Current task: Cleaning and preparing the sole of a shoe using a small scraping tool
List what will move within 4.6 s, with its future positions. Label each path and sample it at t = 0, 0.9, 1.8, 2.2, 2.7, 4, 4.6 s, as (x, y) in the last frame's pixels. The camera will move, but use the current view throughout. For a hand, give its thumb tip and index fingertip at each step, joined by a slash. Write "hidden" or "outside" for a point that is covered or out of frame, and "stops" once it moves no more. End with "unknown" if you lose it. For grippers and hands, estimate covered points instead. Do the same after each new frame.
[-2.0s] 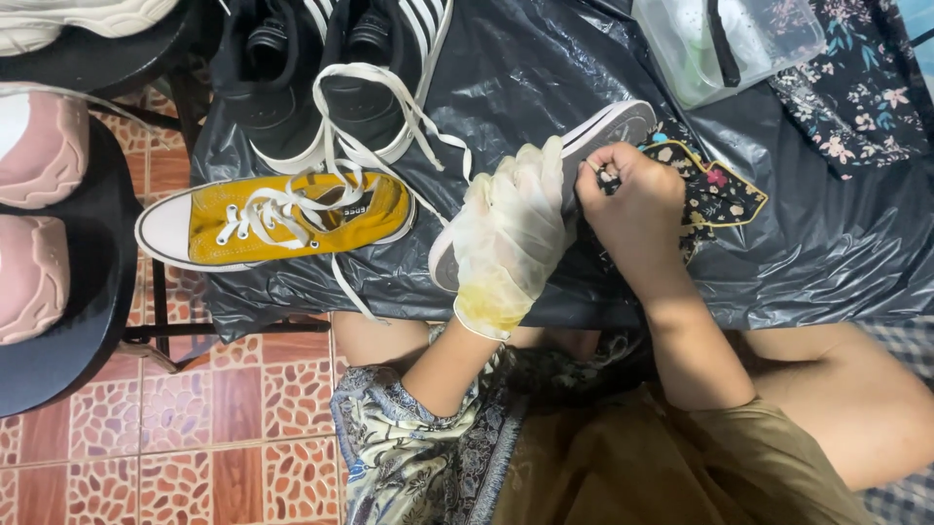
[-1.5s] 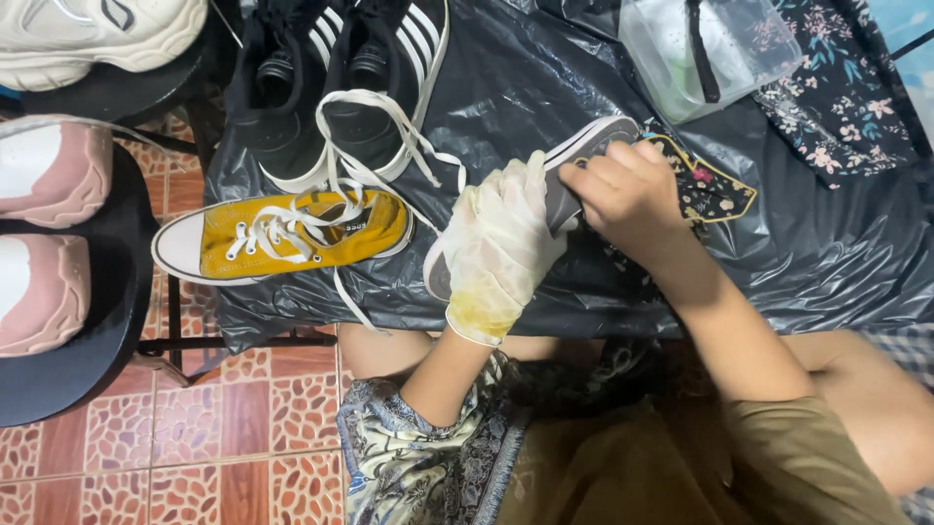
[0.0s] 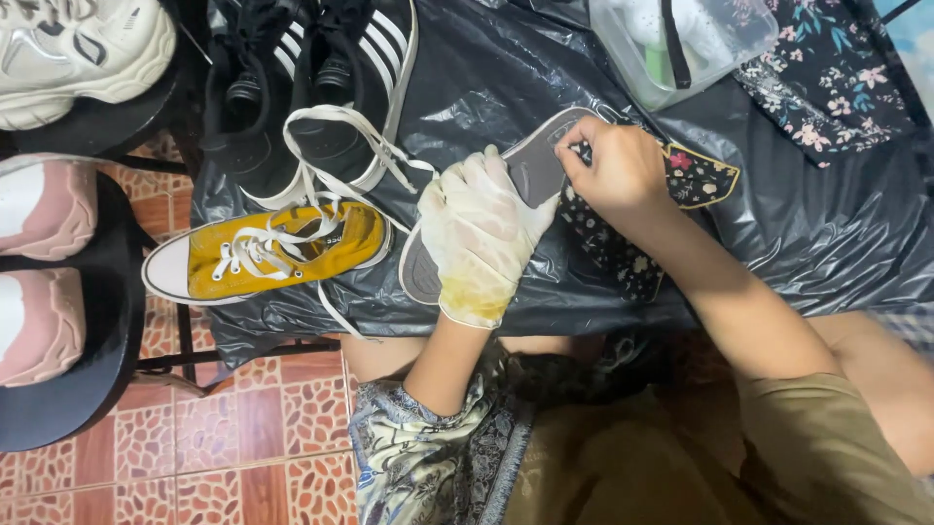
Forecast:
black floral cloth with yellow trim: (645, 207) (636, 211) (659, 197) (656, 197) (656, 188) (653, 186) (663, 190)
left hand: (549, 184)/(493, 146) (529, 181)/(499, 137) (564, 197)/(492, 141) (555, 193)/(497, 141) (546, 192)/(502, 139) (558, 196)/(506, 144) (556, 199)/(505, 145)
right hand: (566, 156)/(569, 152) (579, 150)/(573, 148) (573, 187)/(565, 189) (550, 183)/(547, 184) (548, 198)/(547, 202) (572, 199)/(568, 199) (569, 195)/(563, 188)

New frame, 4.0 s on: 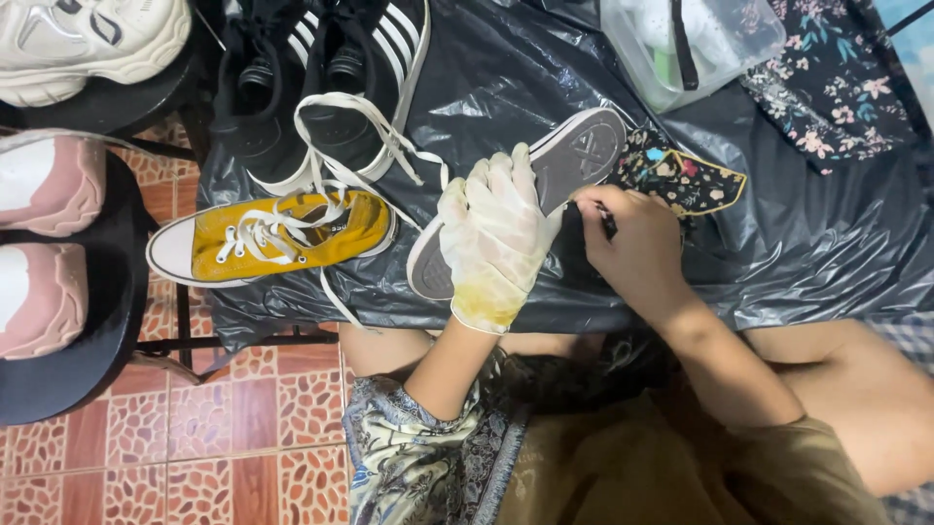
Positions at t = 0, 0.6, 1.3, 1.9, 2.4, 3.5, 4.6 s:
black floral cloth with yellow trim: (664, 194) (674, 199) (673, 212) stops
right hand: (582, 203)/(578, 203) (579, 199)/(574, 191) (558, 204)/(551, 200) (557, 198)/(552, 192) (547, 186)/(544, 182) (576, 183)/(563, 182) (583, 179)/(585, 182)

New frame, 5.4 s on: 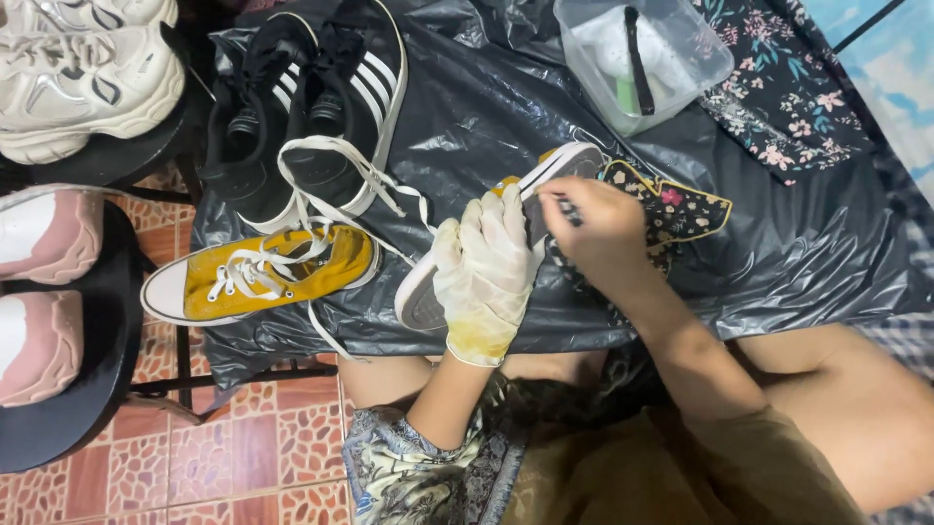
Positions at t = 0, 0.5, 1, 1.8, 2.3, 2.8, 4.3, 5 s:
black floral cloth with yellow trim: (654, 226) (654, 226) (651, 225) (646, 228) (649, 224) (652, 224) (650, 248) (631, 212)
left hand: (535, 217)/(511, 182) (538, 222)/(510, 180) (529, 220)/(518, 186) (531, 214)/(511, 183) (531, 215)/(505, 178) (533, 216)/(508, 179) (549, 232)/(497, 164) (542, 209)/(516, 154)
right hand: (544, 192)/(539, 195) (547, 190)/(551, 192) (544, 179)/(542, 182) (543, 195)/(543, 201) (550, 185)/(547, 181) (554, 185)/(555, 182) (598, 188)/(591, 183) (538, 168)/(540, 164)

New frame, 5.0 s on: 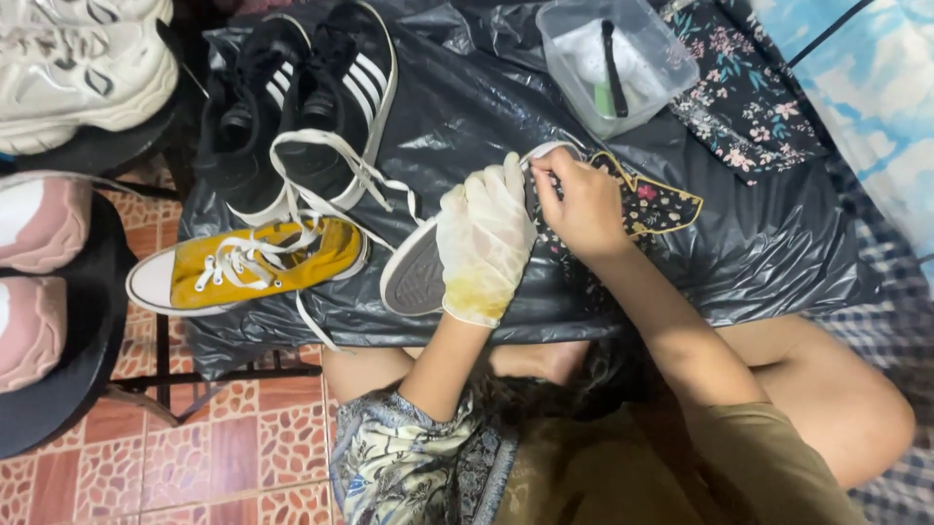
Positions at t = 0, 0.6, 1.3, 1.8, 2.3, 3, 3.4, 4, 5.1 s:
black floral cloth with yellow trim: (625, 216) (622, 231) (638, 232) (643, 228) (649, 234) (640, 231) (630, 237) (639, 238) (647, 235)
left hand: (538, 212)/(515, 157) (537, 209)/(534, 143) (546, 201)/(537, 150) stops
right hand: (535, 173)/(537, 169) (624, 165)/(618, 162) (575, 201)/(557, 185) (588, 219)/(570, 201) (588, 206)/(564, 187) (585, 188)/(556, 161) (601, 178)/(585, 155) (588, 178)/(570, 153) (599, 169)/(585, 144)

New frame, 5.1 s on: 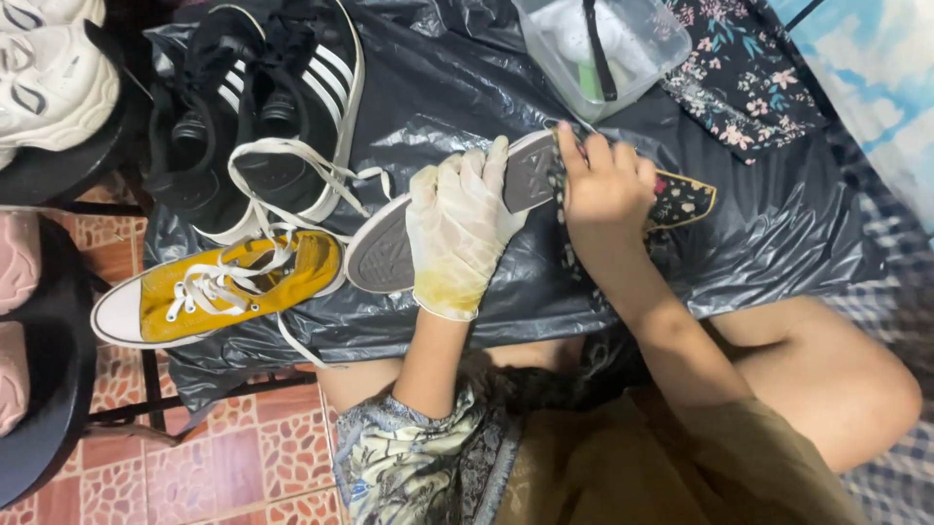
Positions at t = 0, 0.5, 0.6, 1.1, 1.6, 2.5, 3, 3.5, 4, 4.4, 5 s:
black floral cloth with yellow trim: (625, 216) (621, 235) (622, 231) (641, 235) (636, 222) (630, 225) (631, 209) stops
left hand: (522, 198)/(502, 135) (520, 188)/(499, 135) (524, 189)/(502, 136) (524, 192)/(504, 132) (522, 191)/(505, 135) (518, 179)/(508, 131) (516, 189)/(513, 132) (518, 200)/(511, 130) (510, 192)/(506, 130) (509, 185)/(510, 129) (517, 183)/(509, 132)
right hand: (572, 149)/(556, 123) (582, 194)/(574, 172) (559, 189)/(549, 177) (558, 229)/(562, 208) (583, 167)/(588, 146) (585, 152)/(589, 145) (557, 143)/(545, 143) (556, 142)/(555, 140) (555, 136)/(543, 140) (538, 138)/(540, 143) (535, 155)/(525, 149)

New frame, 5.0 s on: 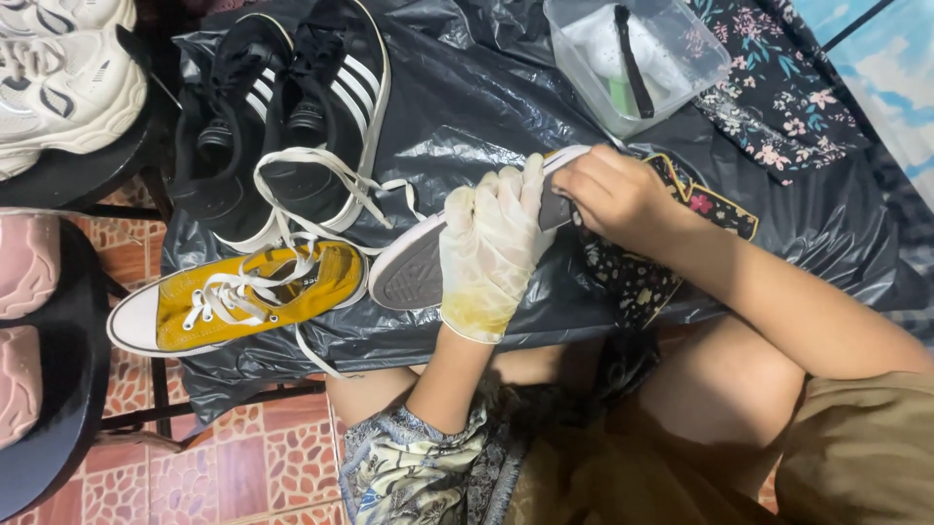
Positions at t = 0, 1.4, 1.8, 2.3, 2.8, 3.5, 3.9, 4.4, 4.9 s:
yellow canvas sneaker with grey sole: (485, 226) (483, 225) (482, 226) (482, 226) (481, 223) (472, 225) (435, 197) (415, 169) (423, 176)
black floral cloth with yellow trim: (660, 241) (655, 241) (658, 243) (658, 243) (659, 238) (648, 246) (621, 206) (596, 197) (591, 200)
left hand: (542, 206)/(534, 155) (547, 209)/(528, 150) (544, 207)/(527, 151) (543, 201)/(525, 148) (541, 194)/(525, 144) (535, 220)/(490, 146) (509, 170)/(439, 133) (489, 161)/(434, 112) (499, 166)/(455, 115)
right hand: (562, 180)/(552, 172) (590, 154)/(590, 146) (582, 155)/(583, 147) (599, 173)/(601, 164) (572, 196)/(575, 191) (593, 205)/(605, 120) (587, 159)/(622, 159) (552, 134)/(575, 121) (556, 181)/(548, 106)

